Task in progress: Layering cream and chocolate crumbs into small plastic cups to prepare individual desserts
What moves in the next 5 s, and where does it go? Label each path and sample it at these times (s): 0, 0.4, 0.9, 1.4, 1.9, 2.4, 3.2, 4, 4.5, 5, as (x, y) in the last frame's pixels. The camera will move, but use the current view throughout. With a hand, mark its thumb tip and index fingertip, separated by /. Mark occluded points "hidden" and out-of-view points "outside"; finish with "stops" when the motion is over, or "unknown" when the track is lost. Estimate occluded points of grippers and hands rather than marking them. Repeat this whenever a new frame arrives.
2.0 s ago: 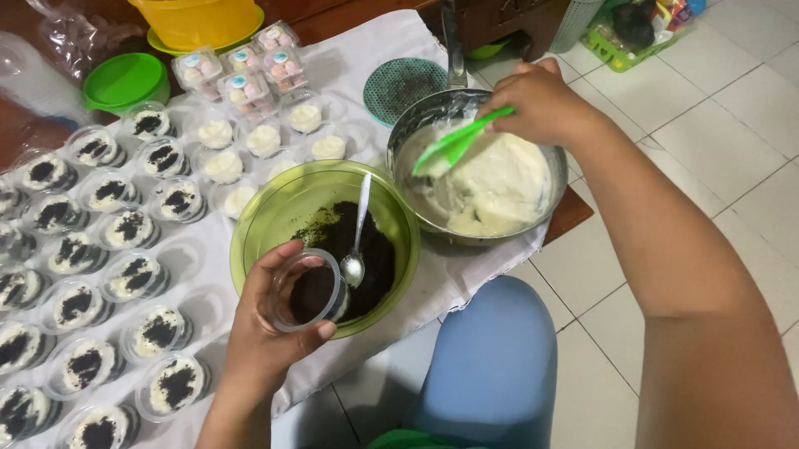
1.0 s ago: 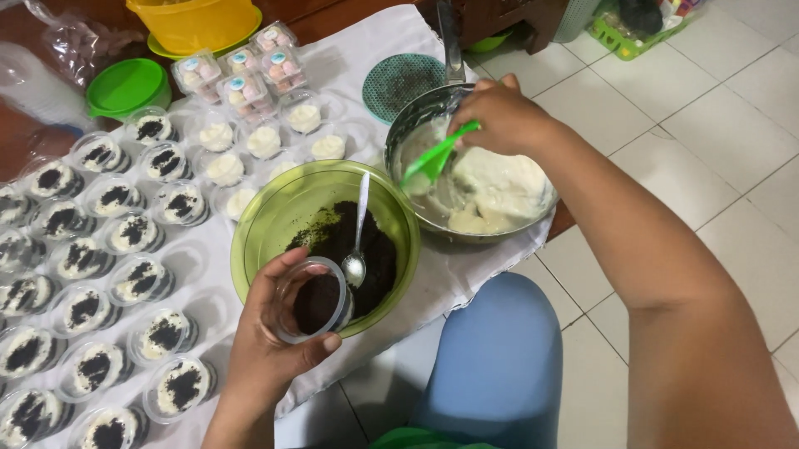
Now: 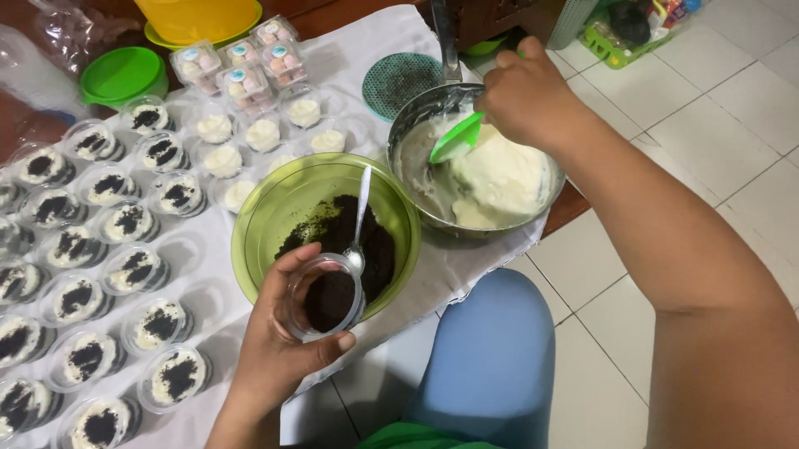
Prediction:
green plastic serving spoon: (467, 131) (493, 176) (444, 180) (481, 151) (447, 182) (457, 139) (521, 124) (481, 114) stops
small clear plastic dessert cup: (325, 297) (319, 298) (306, 303) (304, 303) (308, 305) (320, 271) (397, 175) (431, 151) (432, 158) (435, 165)
left hand: (350, 339)/(314, 251) (345, 342)/(308, 252) (332, 345)/(295, 258) (332, 343)/(294, 257) (335, 347)/(298, 259) (351, 308)/(311, 229) (424, 214)/(386, 139) (457, 184)/(424, 124) (459, 185)/(427, 129) (459, 185)/(426, 135)
right hand: (488, 120)/(496, 119) (512, 158)/(514, 155) (470, 173)/(471, 179) (509, 133)/(510, 139) (474, 172)/(471, 180) (491, 139)/(485, 143) (562, 132)/(553, 127) (534, 108)/(528, 101) (534, 111)/(529, 102) (532, 121)/(524, 109)

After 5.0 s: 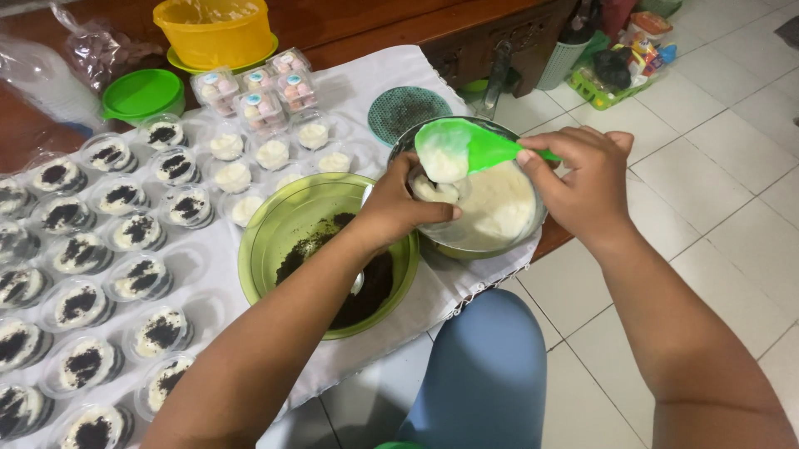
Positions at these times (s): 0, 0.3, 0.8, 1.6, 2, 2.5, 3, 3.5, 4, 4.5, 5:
green plastic serving spoon: (487, 147) (487, 154) (493, 144) (513, 204) (502, 219) stops
metal spoon: (357, 281) (357, 281) (357, 281) (357, 281) (342, 262) (346, 242) (288, 237) (277, 256) (277, 251) (352, 247) (321, 237)
small clear plastic dessert cup: (436, 190) (436, 191) (437, 195) (363, 219) (293, 265) (257, 282) (296, 264) (288, 262) (291, 263) (206, 273) (198, 252)
left hand: (457, 209)/(428, 162) (453, 218)/(430, 162) (453, 219)/(434, 169) (386, 245)/(350, 197) (318, 302)/(265, 233) (282, 312)/(221, 257) (321, 291)/(273, 233) (311, 289)/(263, 233) (313, 288)/(268, 234) (232, 296)/(169, 252) (219, 265)/(172, 244)
right hand: (524, 154)/(517, 143) (532, 160)/(524, 148) (528, 156)/(525, 150) (535, 197)/(539, 202) (367, 240)/(360, 231) (380, 218)/(385, 218) (361, 215)/(362, 204) (357, 223)/(358, 221) (365, 224)/(359, 220) (411, 229)/(399, 225) (390, 221)/(379, 219)

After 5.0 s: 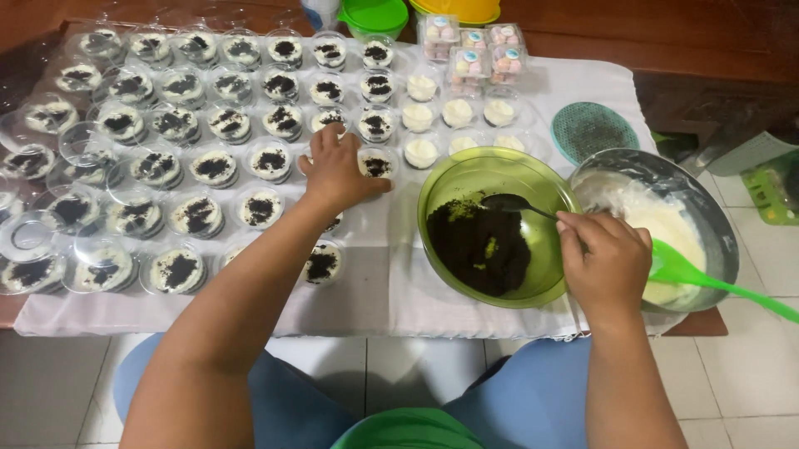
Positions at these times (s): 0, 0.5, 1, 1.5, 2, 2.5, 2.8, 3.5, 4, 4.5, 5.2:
metal spoon: (529, 208) (539, 208) (549, 206) (545, 211) (492, 217) (510, 252) (522, 260) (528, 243) (545, 239) (545, 209) (588, 183)
small clear plastic dessert cup: (421, 153) (421, 153) (426, 148) (423, 146) (398, 182) (394, 258) (393, 258) (412, 243) (424, 235) (493, 221) (468, 196)
left hand: (391, 186)/(359, 149) (391, 186)/(360, 148) (438, 169)/(414, 127) (437, 157)/(411, 120) (408, 216)/(391, 145) (405, 296)/(387, 216) (410, 295)/(385, 216) (432, 281)/(400, 202) (446, 270)/(415, 194) (507, 254)/(497, 188) (485, 218)/(471, 175)
right hand: (570, 224)/(560, 217) (580, 228)/(569, 222) (586, 228)/(580, 219) (577, 231)/(574, 223) (505, 220)/(497, 217) (544, 243)/(536, 247) (541, 256)/(536, 258) (555, 246)/(552, 245) (578, 245)/(574, 242) (591, 217)/(575, 207) (634, 204)/(625, 193)

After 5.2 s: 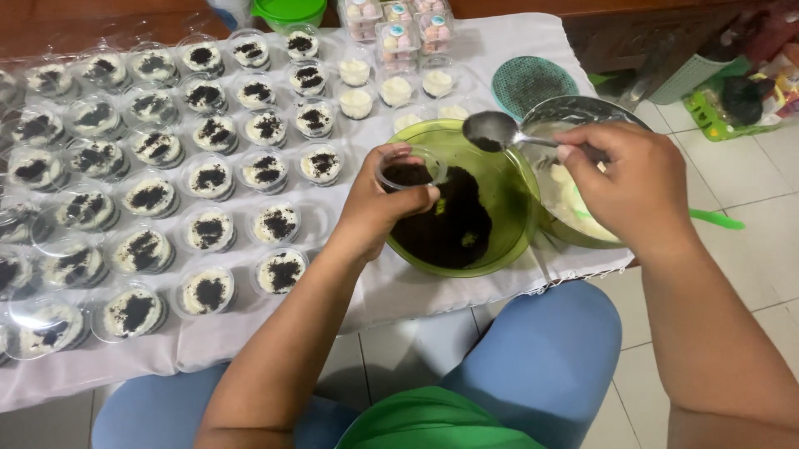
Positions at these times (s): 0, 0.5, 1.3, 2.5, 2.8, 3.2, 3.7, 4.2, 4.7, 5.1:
green plastic serving spoon: (697, 216) (697, 216) (697, 216) (697, 216) (697, 216) (667, 199) (653, 131) (657, 163) (638, 156) (697, 127)
metal spoon: (519, 137) (475, 194) (441, 200) (496, 155) (491, 205) (535, 180) stops
small clear plastic dessert cup: (411, 173) (437, 202) (421, 196) (372, 186) (416, 198) (422, 198) (441, 200) (448, 204) (442, 204) (479, 180)
left hand: (431, 192)/(411, 151) (450, 242)/(436, 168) (454, 220)/(396, 172) (402, 205)/(344, 152) (441, 227)/(403, 163) (445, 227)/(407, 145) (461, 233)/(438, 156) (464, 241)/(445, 168) (461, 243)/(439, 168) (505, 221)/(471, 136)
right hand: (568, 150)/(560, 140) (522, 192)/(512, 181) (499, 197)/(488, 187) (560, 159)/(553, 153) (504, 201)/(504, 203) (670, 203)/(672, 207) (625, 128)/(620, 131) (621, 170)/(617, 164) (579, 172)/(576, 181) (643, 152)/(639, 152)

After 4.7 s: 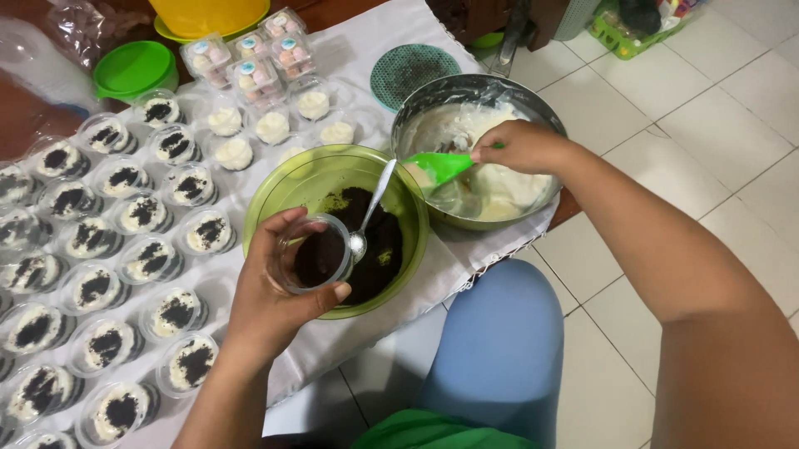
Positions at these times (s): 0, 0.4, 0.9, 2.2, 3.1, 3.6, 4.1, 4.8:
green plastic serving spoon: (452, 163) (494, 118) (531, 70) (471, 117) (475, 123) (475, 134) (501, 112) (532, 166)
small clear plastic dessert cup: (313, 253) (349, 213) (444, 130) (429, 140) (426, 156) (423, 161) (425, 162) (402, 164)
left hand: (342, 288)/(302, 215) (384, 248)/(330, 169) (466, 164)/(436, 97) (449, 166)/(420, 108) (449, 196)/(411, 126) (445, 194)/(412, 134) (446, 197)/(413, 135) (430, 207)/(385, 131)
right hand: (471, 156)/(476, 164) (519, 121)/(519, 119) (564, 72)/(562, 65) (522, 111)/(527, 107) (538, 118)/(545, 113) (539, 127)/(541, 129) (548, 123)/(558, 111) (568, 158)/(567, 162)

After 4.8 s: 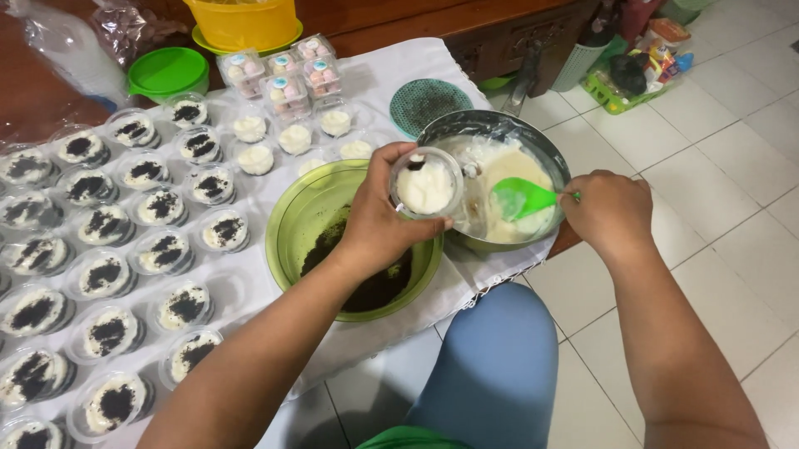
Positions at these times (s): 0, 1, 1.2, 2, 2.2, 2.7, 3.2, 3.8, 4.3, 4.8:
green plastic serving spoon: (539, 198) (501, 207) stops
small clear plastic dessert cup: (426, 183) (442, 233) (443, 235) (445, 233) (442, 233) (445, 238) (424, 221) (391, 231) (428, 260) (398, 234)
left hand: (448, 225)/(413, 152) (457, 275)/(441, 200) (455, 277)/(442, 200) (462, 275)/(446, 198) (462, 273)/(441, 196) (461, 276)/(446, 210) (440, 253)/(422, 197) (412, 275)/(378, 196) (441, 308)/(431, 226) (419, 273)/(386, 196)
right hand: (568, 195)/(567, 199) (481, 286)/(449, 207) (473, 289)/(444, 213) (473, 295)/(437, 222) (485, 291)/(442, 214) (492, 292)/(444, 220) (492, 305)/(480, 211) (500, 281)/(489, 233) (473, 333)/(447, 244) (585, 196)/(483, 218)

